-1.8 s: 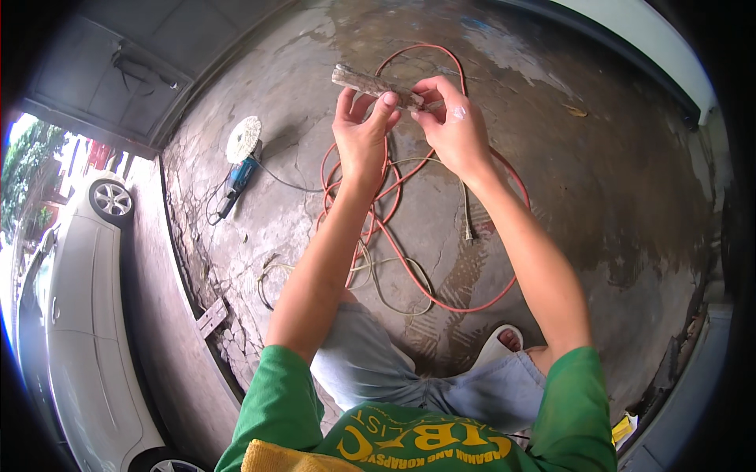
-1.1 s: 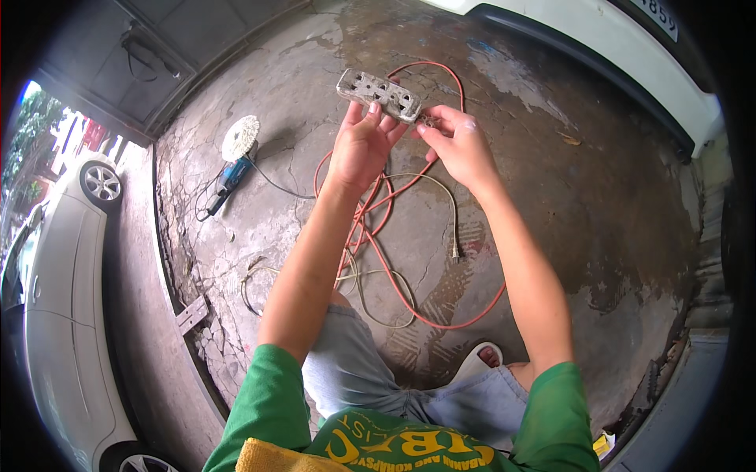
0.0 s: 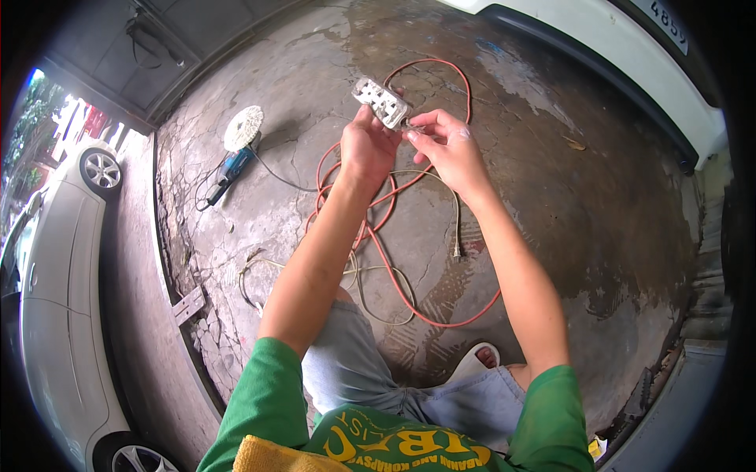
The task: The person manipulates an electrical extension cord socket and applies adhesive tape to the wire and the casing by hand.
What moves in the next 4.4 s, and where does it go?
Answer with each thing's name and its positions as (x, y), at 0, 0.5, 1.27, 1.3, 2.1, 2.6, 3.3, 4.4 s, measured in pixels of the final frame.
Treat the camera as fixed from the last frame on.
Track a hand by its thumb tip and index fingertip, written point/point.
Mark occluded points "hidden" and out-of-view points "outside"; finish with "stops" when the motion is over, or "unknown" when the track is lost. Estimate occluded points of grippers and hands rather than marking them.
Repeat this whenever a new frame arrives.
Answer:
white power strip with orange cord: (380, 103) (381, 110) (398, 100) (398, 100) (418, 115) (426, 122) (417, 113) (407, 103)
left hand: (363, 104)/(385, 92) (360, 106)/(394, 106) (406, 102)/(417, 105) (409, 105)/(416, 106) (443, 142)/(419, 112) (438, 141)/(444, 108) (423, 127)/(432, 109) (419, 118)/(417, 94)
right hand: (411, 134)/(412, 128) (389, 142)/(388, 138) (406, 134)/(408, 113) (406, 135)/(411, 113) (433, 112)/(440, 114) (512, 92)/(507, 92) (433, 123)/(442, 124) (438, 114)/(438, 111)

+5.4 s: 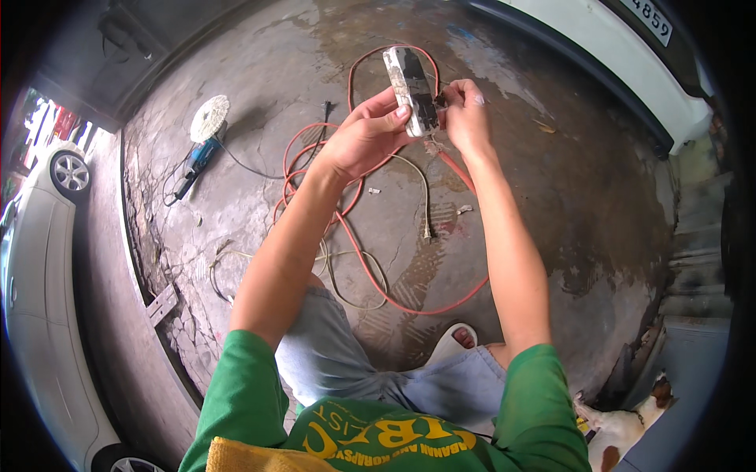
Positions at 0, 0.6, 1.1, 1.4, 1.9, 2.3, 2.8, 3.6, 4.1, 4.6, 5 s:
white power strip with orange cord: (411, 91) (424, 108) (412, 98) (411, 100) (413, 102) (411, 106) (407, 108) (407, 108) (409, 109) (405, 109) (412, 107)
left hand: (411, 111)/(429, 87) (437, 146)/(415, 106) (425, 120)/(395, 88) (422, 124)/(390, 90) (426, 126)/(391, 93) (422, 129)/(389, 94) (418, 132)/(386, 97) (417, 132)/(386, 97) (421, 131)/(388, 97) (421, 131)/(385, 98) (421, 128)/(393, 97)
right hand: (444, 87)/(444, 92) (455, 86)/(453, 78) (424, 95)/(423, 80) (424, 97)/(427, 85) (426, 98)/(427, 87) (422, 99)/(425, 93) (421, 101)/(421, 97) (422, 102)/(420, 98) (423, 101)/(421, 97) (422, 100)/(423, 102) (436, 94)/(432, 89)

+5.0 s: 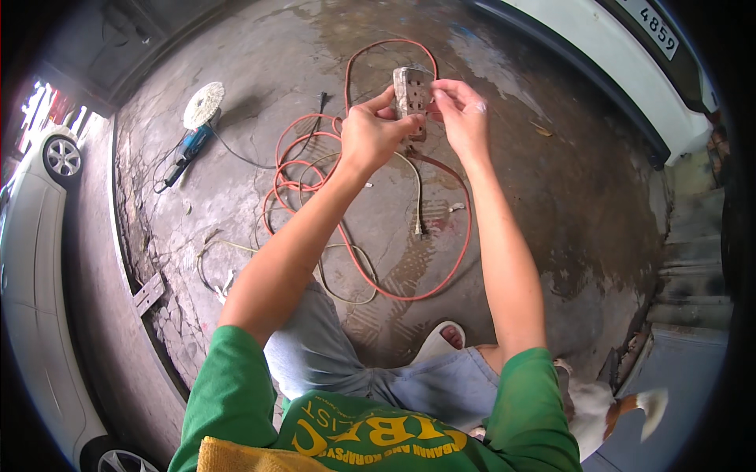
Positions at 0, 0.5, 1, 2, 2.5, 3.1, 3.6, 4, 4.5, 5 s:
white power strip with orange cord: (411, 101) (408, 105) (403, 99) (411, 97) (407, 98) (410, 99) (407, 94) (412, 94) (395, 81) (379, 78)
left hand: (419, 123)/(392, 90) (413, 126)/(390, 93) (418, 121)/(387, 90) (424, 124)/(392, 84) (421, 122)/(387, 85) (420, 117)/(393, 89) (414, 112)/(386, 86) (411, 104)/(411, 88) (391, 96)/(398, 70) (376, 85)/(381, 71)
right hand: (436, 89)/(432, 84) (424, 92)/(424, 90) (420, 95)/(421, 94) (428, 102)/(429, 100) (422, 99)/(422, 94) (440, 95)/(440, 98) (421, 88)/(425, 89) (439, 81)/(434, 86) (463, 77)/(464, 75) (394, 97)/(393, 79)

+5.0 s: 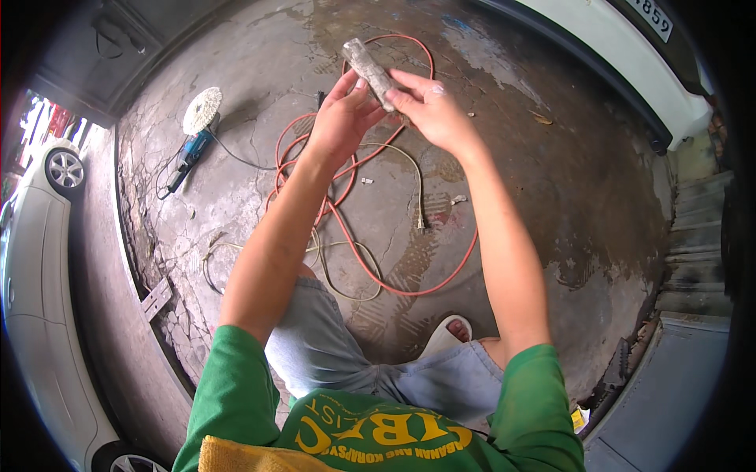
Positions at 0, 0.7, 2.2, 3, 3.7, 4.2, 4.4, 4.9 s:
white power strip with orange cord: (371, 74) (390, 87) (392, 77) (413, 76) (399, 81) (415, 75) (412, 79) (420, 79)
left hand: (368, 81)/(373, 67) (366, 70)/(371, 62) (369, 75)/(365, 73) (344, 69)/(340, 65) (339, 71)/(336, 68) (391, 78)/(386, 70) (388, 79)/(382, 74) (325, 69)/(322, 64)
right hand: (386, 91)/(385, 74) (418, 93)/(399, 74) (406, 78)/(397, 77) (428, 72)/(417, 78) (413, 80)/(408, 85) (428, 74)/(421, 73) (425, 77)/(420, 76) (437, 75)/(422, 82)

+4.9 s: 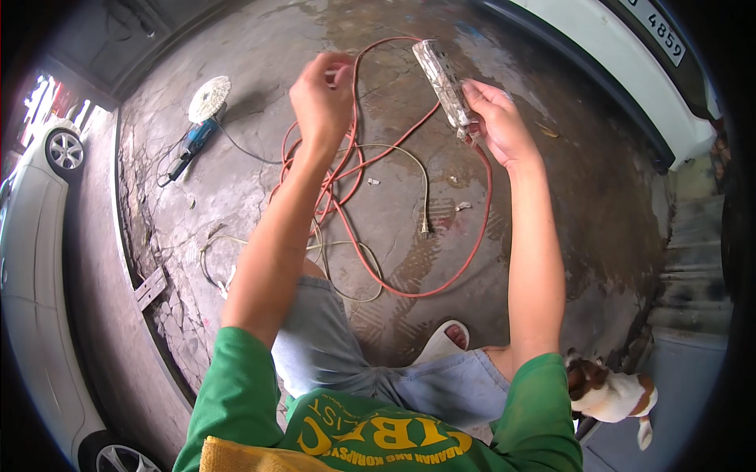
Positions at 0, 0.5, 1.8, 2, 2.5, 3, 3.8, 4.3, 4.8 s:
white power strip with orange cord: (444, 85) (438, 88) (429, 88) (460, 69) (447, 87) (454, 107) (465, 119) (469, 125) (467, 131)
left hand: (350, 66)/(347, 60) (412, 76)/(407, 56) (383, 82)/(375, 74) (366, 89)/(366, 83) (421, 79)/(421, 67) (414, 80)/(422, 72) (438, 92)/(440, 86) (445, 100)/(446, 93) (437, 97)/(438, 92)
right hand: (462, 83)/(445, 88) (451, 92)/(442, 80) (466, 98)/(452, 76) (486, 85)/(478, 62) (470, 98)/(458, 77) (469, 106)/(457, 93) (478, 120)/(463, 109) (482, 126)/(465, 113) (478, 137)/(460, 125)

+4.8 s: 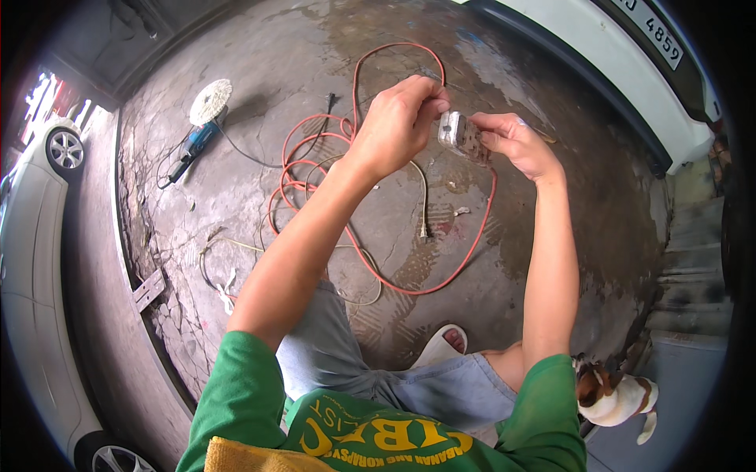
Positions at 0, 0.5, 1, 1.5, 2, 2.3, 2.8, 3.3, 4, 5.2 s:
white power strip with orange cord: (463, 136) (443, 122) (451, 97) (448, 95) (459, 93) (455, 98) (451, 100) (448, 104) (436, 106) (431, 92)
left hand: (434, 102)/(435, 97) (406, 89)/(410, 85) (415, 94)/(414, 83) (411, 84)/(410, 74) (417, 81)/(417, 67) (427, 86)/(424, 73) (426, 84)/(426, 74) (420, 85)/(421, 75) (411, 79)/(412, 70) (409, 74)/(404, 64)
right hand: (474, 141)/(457, 129) (464, 125)/(447, 106) (483, 103)/(457, 81) (475, 98)/(456, 79) (473, 94)/(462, 78) (467, 97)/(455, 84) (464, 101)/(452, 89) (460, 103)/(449, 93) (450, 107)/(438, 98) (445, 96)/(432, 85)

